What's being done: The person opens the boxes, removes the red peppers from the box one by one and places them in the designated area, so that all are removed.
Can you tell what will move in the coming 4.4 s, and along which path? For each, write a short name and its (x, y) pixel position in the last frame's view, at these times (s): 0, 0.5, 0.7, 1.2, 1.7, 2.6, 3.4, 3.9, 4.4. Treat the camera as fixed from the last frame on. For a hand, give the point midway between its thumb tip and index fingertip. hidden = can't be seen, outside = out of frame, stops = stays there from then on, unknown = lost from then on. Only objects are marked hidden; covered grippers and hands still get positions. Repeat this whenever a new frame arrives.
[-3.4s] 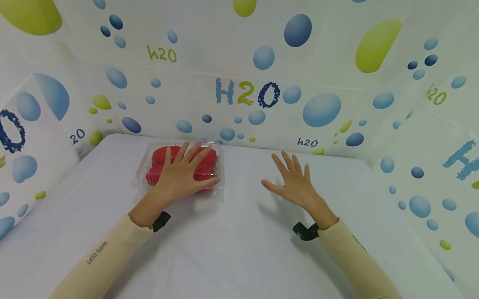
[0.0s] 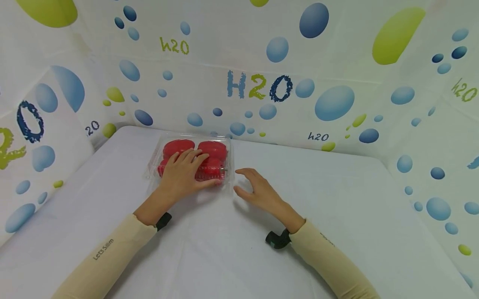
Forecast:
left hand: (206, 169) (205, 168) (205, 168) (205, 168) (205, 169) (196, 169) (187, 169) (182, 168) unknown

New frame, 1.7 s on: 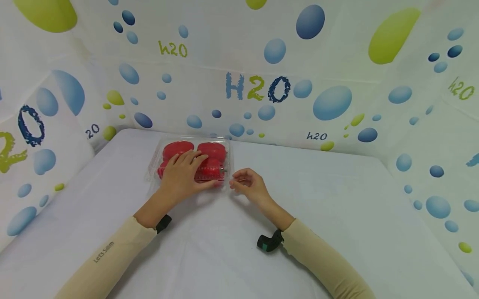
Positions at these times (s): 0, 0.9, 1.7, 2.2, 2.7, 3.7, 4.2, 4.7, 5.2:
left hand: (205, 170) (195, 170) (186, 170) (181, 169) unknown

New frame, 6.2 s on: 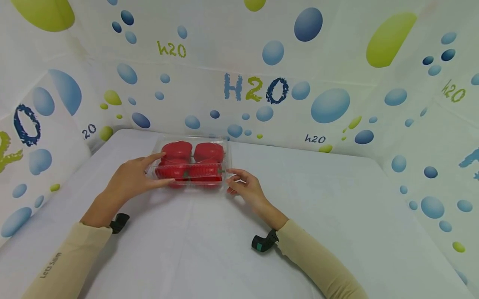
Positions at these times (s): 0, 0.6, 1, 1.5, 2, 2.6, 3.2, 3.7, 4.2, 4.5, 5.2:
left hand: (161, 169) (156, 169) (154, 171) (153, 173) (152, 173) (150, 172) (151, 172) (151, 173) (150, 170) (150, 168) (147, 159)

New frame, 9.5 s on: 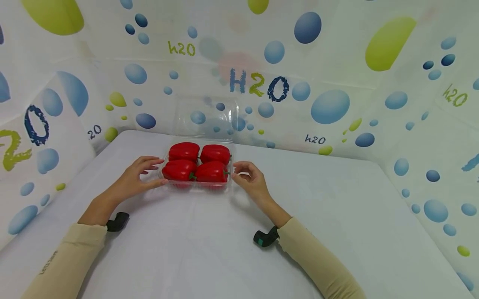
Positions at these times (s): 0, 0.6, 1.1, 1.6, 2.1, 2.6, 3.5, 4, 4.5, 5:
right hand: (227, 170) (224, 169) (220, 168) (216, 168) (211, 171) stops

